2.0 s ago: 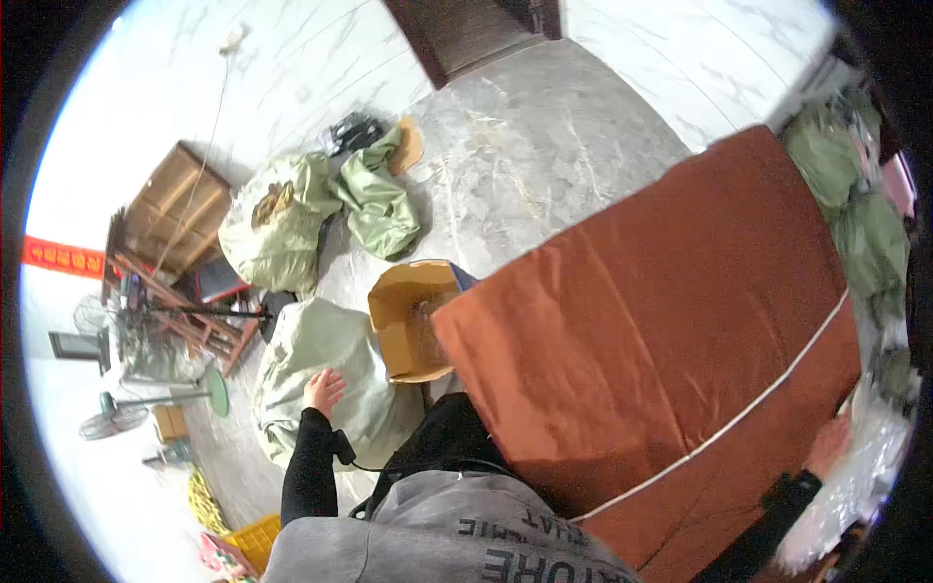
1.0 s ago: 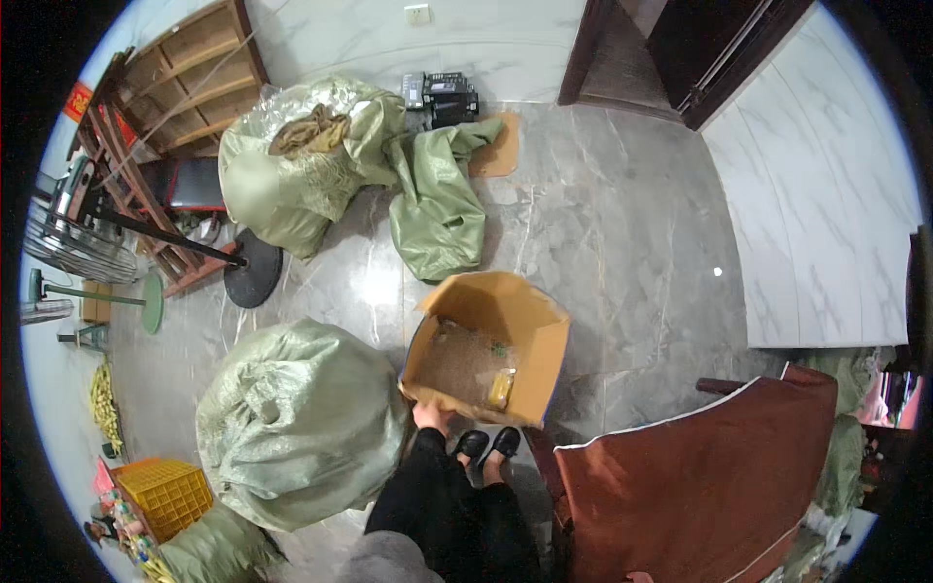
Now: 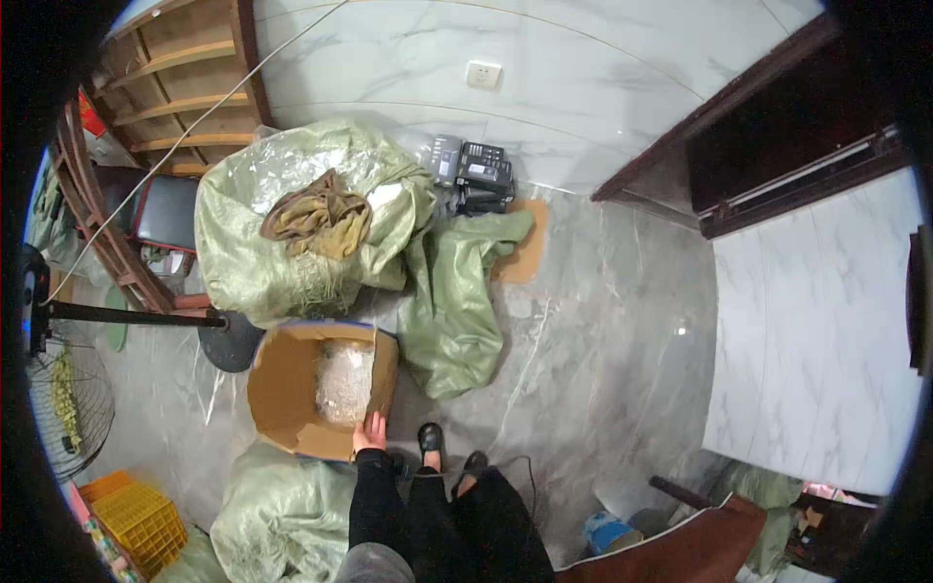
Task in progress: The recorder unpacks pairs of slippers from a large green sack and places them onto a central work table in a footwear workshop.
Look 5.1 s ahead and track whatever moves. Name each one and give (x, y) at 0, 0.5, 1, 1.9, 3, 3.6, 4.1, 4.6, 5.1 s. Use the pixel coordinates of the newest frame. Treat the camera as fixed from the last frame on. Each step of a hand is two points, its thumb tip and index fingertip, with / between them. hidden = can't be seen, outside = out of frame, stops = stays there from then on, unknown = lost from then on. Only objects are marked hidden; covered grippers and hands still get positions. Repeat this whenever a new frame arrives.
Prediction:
empty crumpled green sack: (455, 303) (455, 303) (538, 272) (495, 188) (314, 146) stops
large full green woven sack: (284, 517) (284, 517) (284, 517) (284, 517) (284, 517) (284, 517) (316, 559) (335, 573) (375, 577)
left hand: (353, 421)/(364, 413) (497, 330)/(497, 330) (631, 293)/(621, 284) (564, 546)/(564, 548) (656, 443)/(653, 439) (648, 467)/(647, 464) (612, 471)/(613, 471) (451, 548)/(451, 540) (492, 526)/(487, 515)
right hand: outside (669, 467)/(664, 462) (702, 339)/(695, 324) (522, 139)/(520, 148) (366, 424)/(363, 416) (372, 542)/(328, 546) (449, 563)/(444, 552) (498, 553)/(491, 549) (558, 550)/(552, 546)

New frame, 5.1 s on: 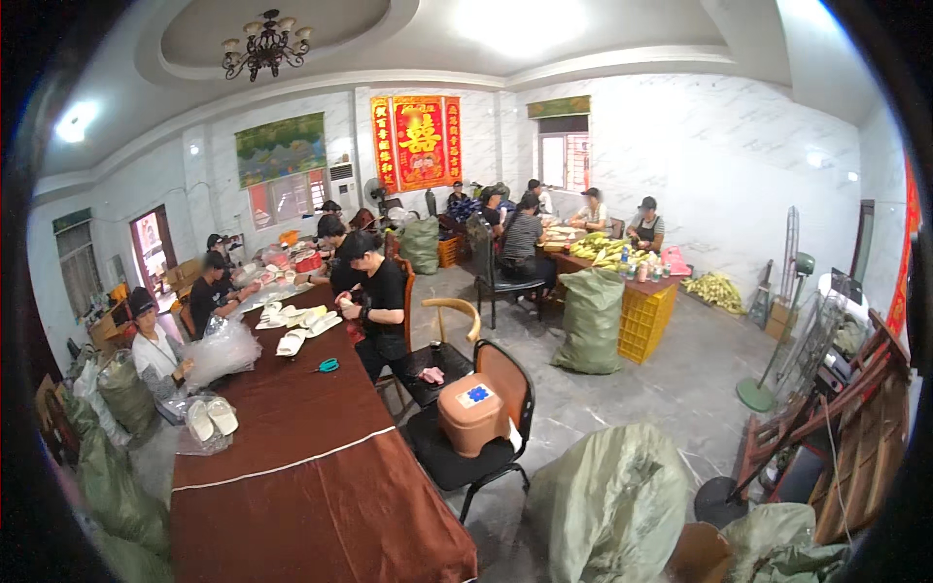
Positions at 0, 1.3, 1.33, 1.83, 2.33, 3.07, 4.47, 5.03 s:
large full green woven sack: (609, 503) (584, 543) (581, 546) outside outside outside outside outside

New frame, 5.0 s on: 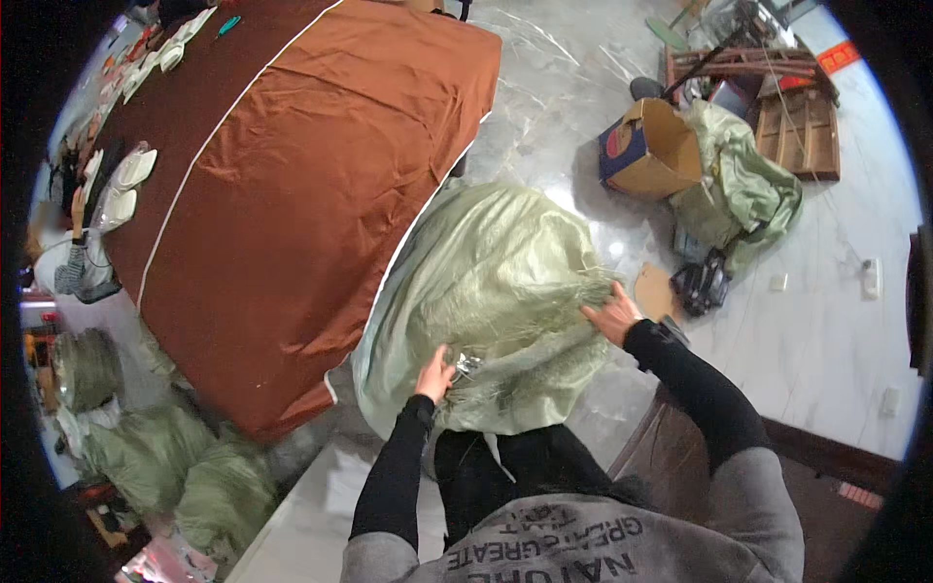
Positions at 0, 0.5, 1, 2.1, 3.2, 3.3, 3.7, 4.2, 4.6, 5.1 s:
large full green woven sack: (488, 306) (520, 262) (509, 258) (425, 341) (425, 341) (425, 341) (425, 341) (425, 341) (425, 341) (465, 237)
bundle of bagged white slippers: hidden hidden (506, 306) (490, 328) (553, 284) (551, 286) (353, 213) (208, 125) (209, 164) (209, 164)
left hand: (445, 367)/(438, 353) (481, 244)/(480, 235) (532, 363)/(530, 344) (482, 377)/(456, 387) (575, 394)/(569, 375) (588, 400)/(578, 370) (295, 300)/(346, 292) (141, 117)/(133, 111) (220, 223)/(212, 203) (484, 291)/(464, 260)
right hand: (593, 322)/(583, 308) (553, 295)/(544, 286) (556, 316)/(543, 310) (534, 299)/(543, 280) (651, 281)/(635, 260) (671, 258)/(649, 230) outside (259, 94)/(244, 107) (385, 165)/(390, 136) (469, 236)/(482, 242)

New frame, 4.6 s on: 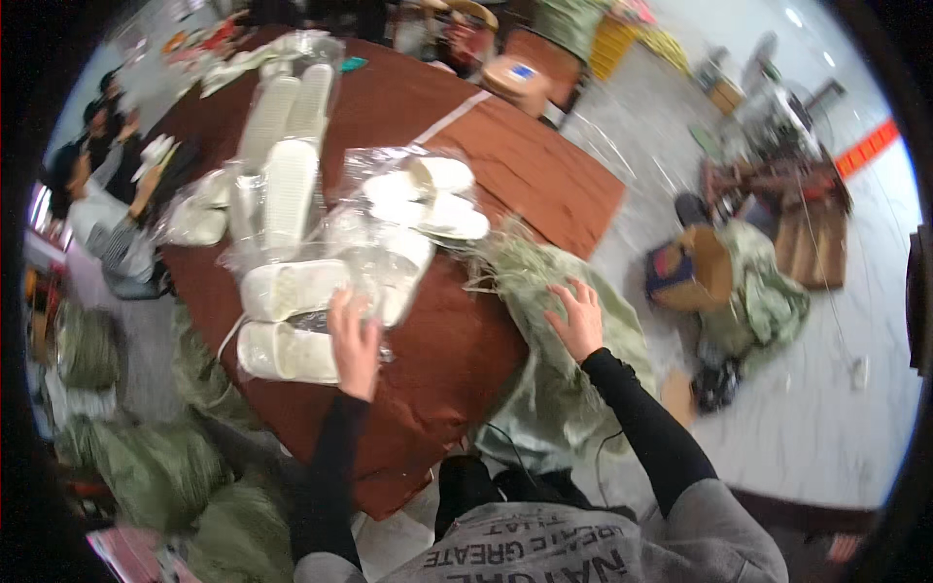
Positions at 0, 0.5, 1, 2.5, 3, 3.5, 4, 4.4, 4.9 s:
large full green woven sack: (561, 357) (558, 360) (555, 383) (525, 411) (558, 395) (550, 397) (545, 402) (543, 400) (529, 407)
bagged pair of white slippers: hidden hidden hidden hidden hidden (582, 396) (582, 396) (573, 405) (619, 428)
left hand: (383, 323)/(377, 301) (601, 412)/(584, 387) (465, 487)/(454, 476) (528, 524)/(526, 517) (565, 397)/(563, 378) (520, 409)/(522, 400) (580, 438)/(581, 411) (559, 429)/(557, 422) (596, 458)/(593, 455)
right hand: (552, 312)/(558, 288) (608, 377)/(611, 380) (626, 386)/(628, 384) (585, 338)/(579, 334) (636, 373)/(625, 356) (623, 430)/(623, 428) (625, 438)/(624, 437) (615, 404)/(611, 399) (617, 402)/(615, 385)

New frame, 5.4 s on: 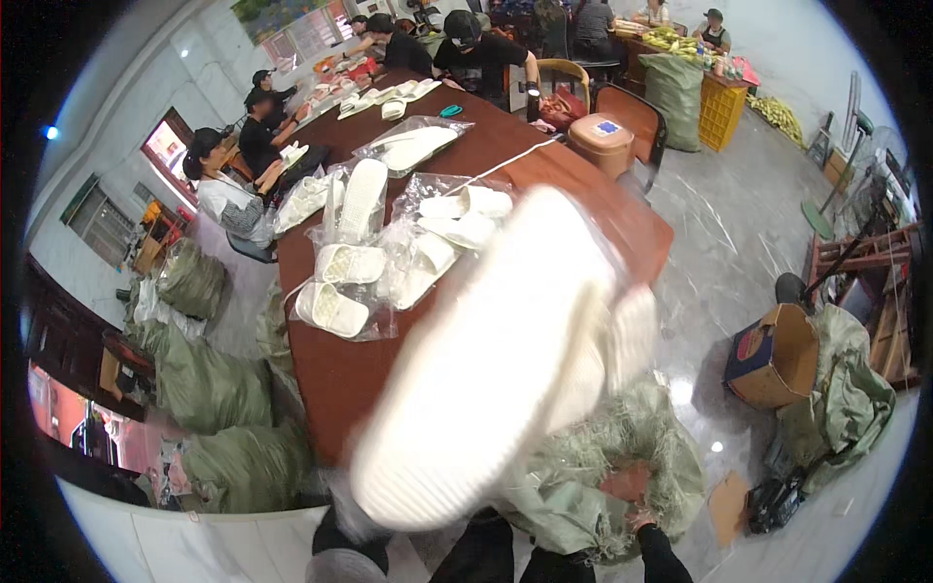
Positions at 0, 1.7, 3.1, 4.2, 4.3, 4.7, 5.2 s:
large full green woven sack: (612, 474) (597, 475) (604, 471) (578, 478) stops
bagged pair of pink slippers: (627, 481) (631, 472) (541, 382) hidden hidden hidden (438, 145)
left hand: (450, 339)/(485, 323) (625, 476)/(625, 465) (531, 427)/(532, 401) (565, 511)/(572, 501) (570, 502)/(581, 486) (560, 504)/(564, 501) (547, 516)/(553, 514)
right hand: (621, 515)/(629, 504) (659, 502)/(665, 493) (674, 499)/(683, 494) (607, 508)/(611, 497) (609, 506)/(614, 495) (619, 491)/(609, 488) (597, 525)/(601, 516)

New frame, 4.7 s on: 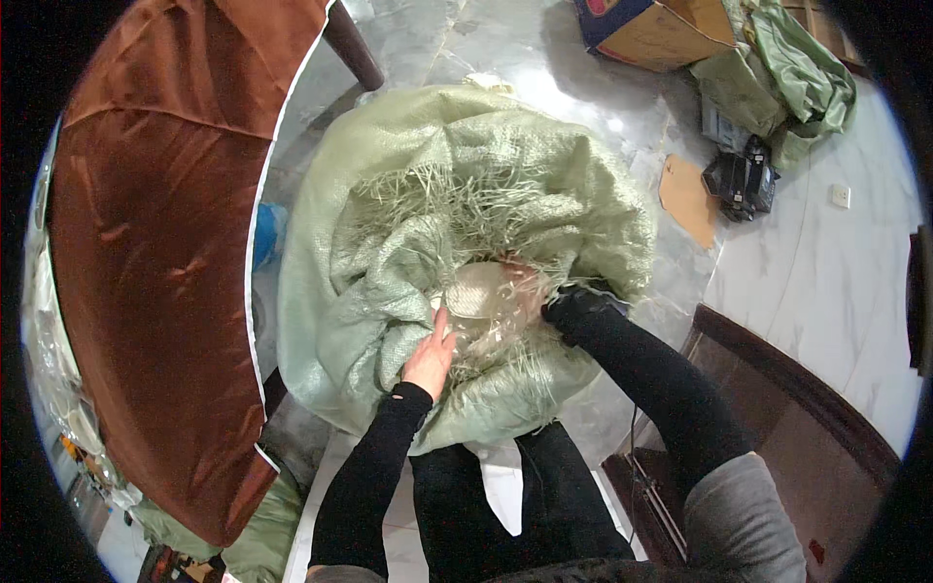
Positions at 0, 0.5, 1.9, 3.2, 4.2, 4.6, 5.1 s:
large full green woven sack: (464, 265) (464, 265) (464, 265) (424, 279) (405, 256) stops
bundle of bagged white slippers: (484, 303) (460, 363) hidden (67, 429) stops
bagged white slippers: hidden hidden hidden hidden (365, 329) (376, 330) (385, 365)
left hand: (443, 353)/(446, 342) (427, 415)/(432, 406) (127, 469)/(89, 471) (405, 402)/(394, 389) (303, 307)/(294, 293) (393, 386)/(378, 335) (400, 409)/(401, 398)
right hand: (516, 264)/(499, 266) (512, 370)/(509, 347) unknown

